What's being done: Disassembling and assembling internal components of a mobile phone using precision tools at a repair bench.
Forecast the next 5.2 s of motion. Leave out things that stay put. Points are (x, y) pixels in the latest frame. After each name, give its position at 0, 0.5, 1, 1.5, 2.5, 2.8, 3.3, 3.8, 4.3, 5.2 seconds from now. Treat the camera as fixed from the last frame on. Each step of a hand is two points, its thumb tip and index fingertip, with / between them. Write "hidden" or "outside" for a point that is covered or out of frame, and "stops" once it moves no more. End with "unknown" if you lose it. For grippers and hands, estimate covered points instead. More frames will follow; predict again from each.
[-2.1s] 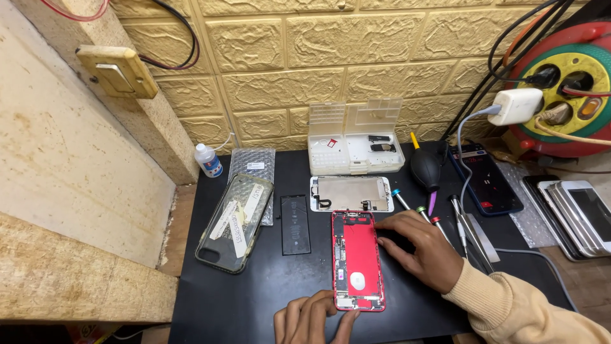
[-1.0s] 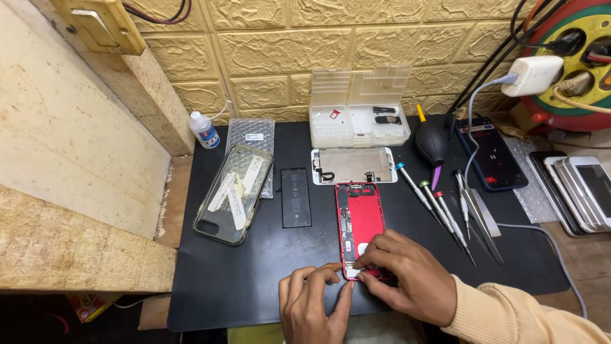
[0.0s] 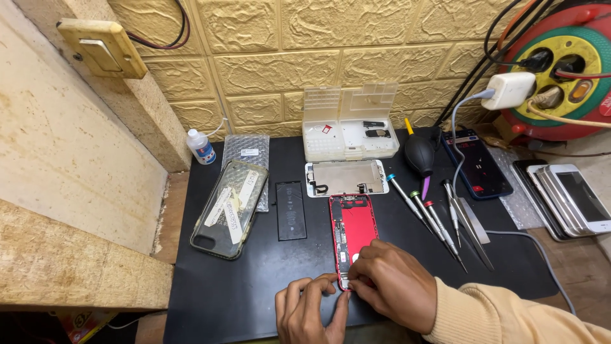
left hand: (341, 285)/(333, 294) (344, 287)/(332, 295) (343, 287)/(330, 296) (343, 286)/(331, 297) (342, 287)/(331, 296) (342, 286)/(331, 297) (341, 286)/(331, 297) (343, 286)/(331, 297) (346, 290)/(344, 268) (347, 291)/(344, 273)

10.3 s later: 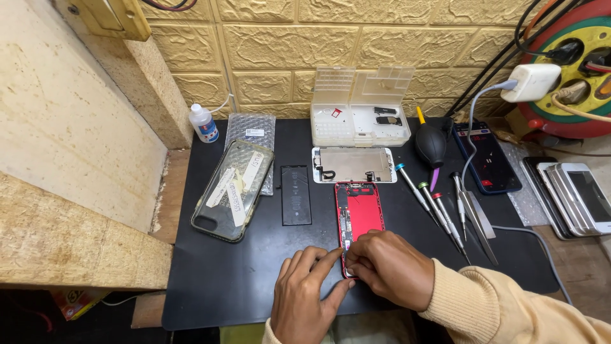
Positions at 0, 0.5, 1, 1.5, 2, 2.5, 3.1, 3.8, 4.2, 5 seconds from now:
red opened phone chassis: (360, 228) (360, 228) (360, 229) (361, 227) (364, 231) (370, 232) (374, 231) (365, 224) (365, 224) (372, 222)
green-capped screwdriver: (439, 214) (439, 214) (439, 214) (439, 214) (439, 214) (439, 214) (439, 214) (439, 214) (439, 214) (435, 174)
left hand: (352, 279)/(341, 252) (351, 279)/(342, 252) (352, 279)/(342, 252) (351, 281)/(342, 251) (399, 275)/(347, 234) (399, 275)/(353, 233) (339, 255)/(337, 213) (339, 246)/(326, 216) stops
right hand: (352, 266)/(352, 274) (350, 266)/(352, 276) (352, 266)/(354, 271) (356, 264)/(355, 258) (408, 238)/(398, 217) (407, 225)/(399, 206) (398, 252)/(387, 198) (355, 217)/(346, 202) (360, 215)/(349, 199) (436, 189)/(447, 197)

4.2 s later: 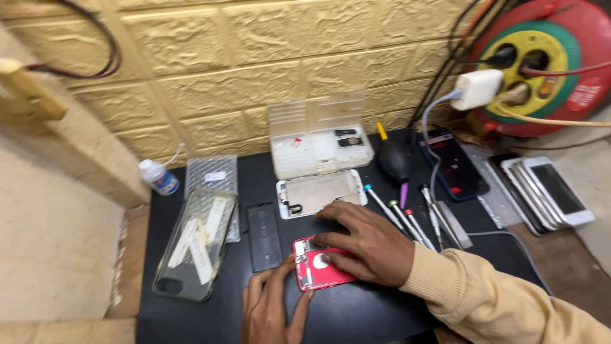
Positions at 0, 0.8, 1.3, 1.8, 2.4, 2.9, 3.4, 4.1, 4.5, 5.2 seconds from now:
red opened phone chassis: (336, 261) (346, 256) (344, 258) (338, 259) (339, 260) (341, 258) (348, 257) stops
green-capped screwdriver: (410, 228) (399, 196) (338, 177) (311, 215) (307, 217) (339, 193) (369, 221) (373, 220) (431, 212) (429, 219)
blue-capped screwdriver: (387, 212) (387, 212) (387, 212) (387, 212) (387, 212) (387, 212) (387, 212) (387, 212) (387, 212) (374, 198)
left hand: (311, 289)/(295, 261) (312, 291)/(296, 262) (311, 289)/(298, 265) (311, 287)/(300, 265) (312, 288)/(300, 266) (332, 279)/(312, 247) (335, 280)/(309, 243) (329, 293)/(303, 254) (326, 301)/(304, 265) (320, 303)/(300, 269)
right hand: (327, 255)/(315, 239) (404, 209)/(417, 216) (333, 199)/(354, 158) (316, 229)/(322, 195) (314, 229)/(315, 196) (347, 201)/(344, 169) (360, 243)/(362, 230) (366, 237)/(358, 220) (426, 219)/(423, 211) (377, 207)/(388, 208)

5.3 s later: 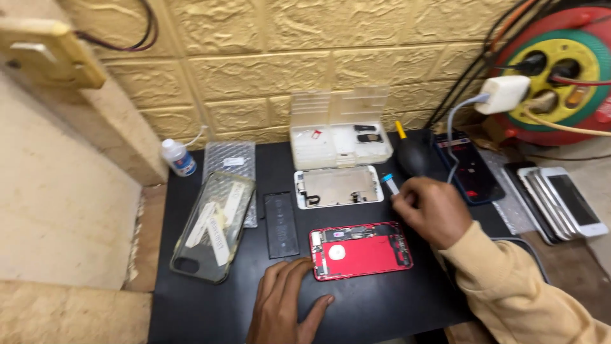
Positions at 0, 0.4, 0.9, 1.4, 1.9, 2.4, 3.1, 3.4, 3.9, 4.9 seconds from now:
blue-capped screwdriver: (395, 190) (352, 213) (341, 227) (334, 236) (334, 232) (336, 232) (355, 237) (347, 232) (334, 236) (344, 236)
left hand: (331, 296)/(314, 261) (322, 288)/(315, 267) stops
right hand: (396, 200)/(400, 202) (345, 234)/(354, 210) (341, 252)/(351, 219) (339, 252)/(345, 218) (340, 251)/(346, 220) (332, 256)/(340, 224) (337, 257)/(340, 227) (335, 254)/(342, 221) (335, 257)/(343, 223) (331, 253)/(345, 214)

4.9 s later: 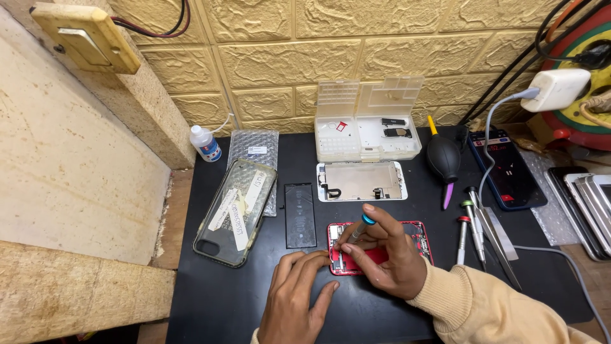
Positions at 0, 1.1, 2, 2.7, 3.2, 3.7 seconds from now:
blue-capped screwdriver: (355, 233) (356, 235) (441, 126) (397, 141) (403, 135) (410, 128)
right hand: (347, 248)/(363, 209) (352, 249)/(364, 213) (418, 137)/(425, 133) (389, 152)/(389, 142) (393, 148)/(396, 137) (399, 143)/(402, 135)

